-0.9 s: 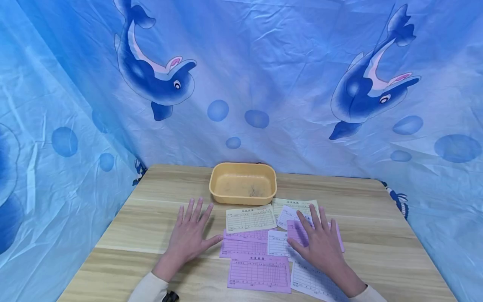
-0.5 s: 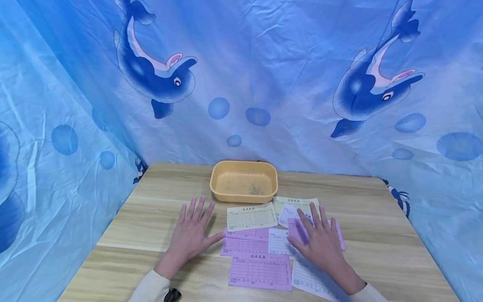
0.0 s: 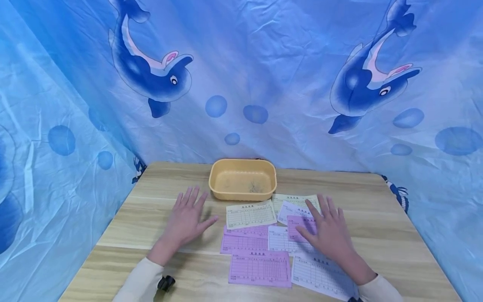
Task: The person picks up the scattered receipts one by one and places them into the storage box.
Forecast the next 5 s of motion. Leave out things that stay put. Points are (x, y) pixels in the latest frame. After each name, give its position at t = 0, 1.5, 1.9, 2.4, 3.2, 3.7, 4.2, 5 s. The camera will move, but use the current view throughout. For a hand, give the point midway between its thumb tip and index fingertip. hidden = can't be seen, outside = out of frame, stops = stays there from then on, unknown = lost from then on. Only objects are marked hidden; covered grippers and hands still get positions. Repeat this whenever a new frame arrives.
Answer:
pink receipt: (305, 228) (305, 228) (314, 228) (316, 227) (312, 197) (296, 178) (269, 166) (240, 171)
left hand: (207, 206) (210, 183) stops
right hand: (299, 216) (334, 223) (335, 229) (337, 226) (335, 200) (318, 181) (288, 168) (256, 170)

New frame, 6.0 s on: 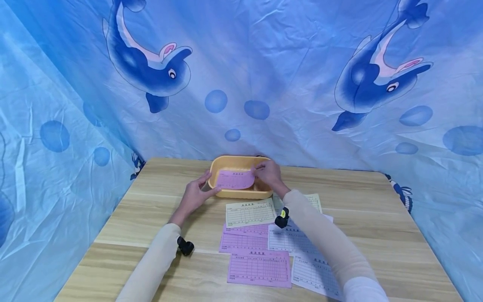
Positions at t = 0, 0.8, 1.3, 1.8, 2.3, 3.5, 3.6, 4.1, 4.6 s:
white receipt: (302, 214) (302, 214) (302, 214) (302, 214) (307, 217) (308, 214) (308, 213) (312, 205) (310, 189)
right hand: (250, 171) (273, 162) (306, 183) (327, 206) (327, 217) (328, 218) (329, 215) (335, 203) (334, 189)

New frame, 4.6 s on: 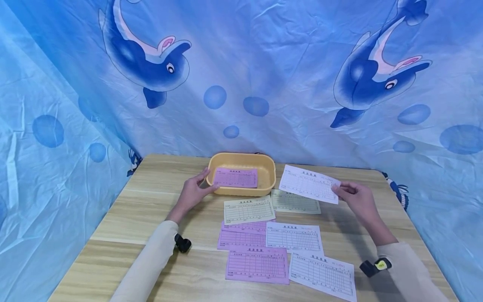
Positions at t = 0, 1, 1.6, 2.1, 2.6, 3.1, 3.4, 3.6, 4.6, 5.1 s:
white receipt: (309, 184) (270, 160) (248, 158) (239, 165) (235, 172) (235, 177) stops
right hand: (332, 186) (290, 161) (266, 157) (254, 161) (248, 166) (248, 167) (252, 159) (265, 157) (309, 185) (311, 190)

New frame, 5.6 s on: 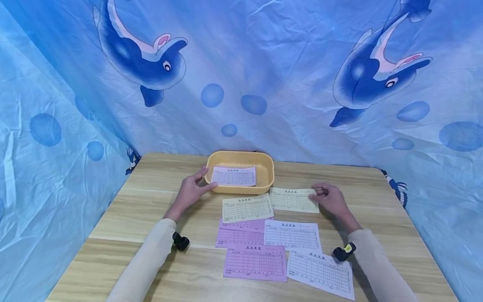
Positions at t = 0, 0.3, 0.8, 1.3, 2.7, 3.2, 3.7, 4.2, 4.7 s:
pale yellow receipt: (294, 200) (298, 201) (301, 198) (305, 192) (283, 162) (259, 158) (241, 159) (235, 163) (233, 171)
right hand: (308, 193) (312, 194) (318, 192) (324, 188) (303, 162) (278, 157) (259, 156) (251, 159) (245, 163)

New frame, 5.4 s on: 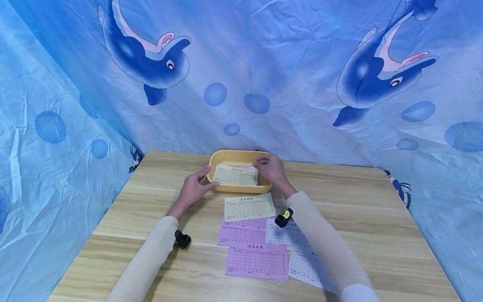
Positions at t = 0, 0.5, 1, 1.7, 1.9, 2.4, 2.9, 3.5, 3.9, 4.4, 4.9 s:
white receipt: (309, 270) (309, 270) (309, 270) (309, 270) (309, 270) (309, 270) (322, 271) (322, 267) (322, 251) (311, 225) (294, 208)
right hand: (251, 162) (271, 167) (301, 188) (327, 232) (331, 244) (342, 261) (345, 268) (346, 267) (347, 254) (337, 227) (318, 209)

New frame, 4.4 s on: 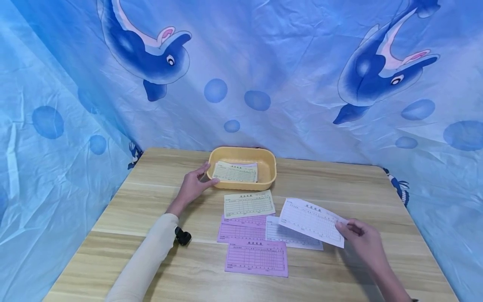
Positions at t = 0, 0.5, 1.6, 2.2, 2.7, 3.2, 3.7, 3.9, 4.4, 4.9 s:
white receipt: (312, 222) (296, 205) (253, 162) (239, 163) (235, 167) (235, 172) stops
right hand: (336, 225) (318, 207) (272, 159) (255, 159) (249, 162) (248, 163) (258, 166) (267, 175) (280, 208) (278, 235)

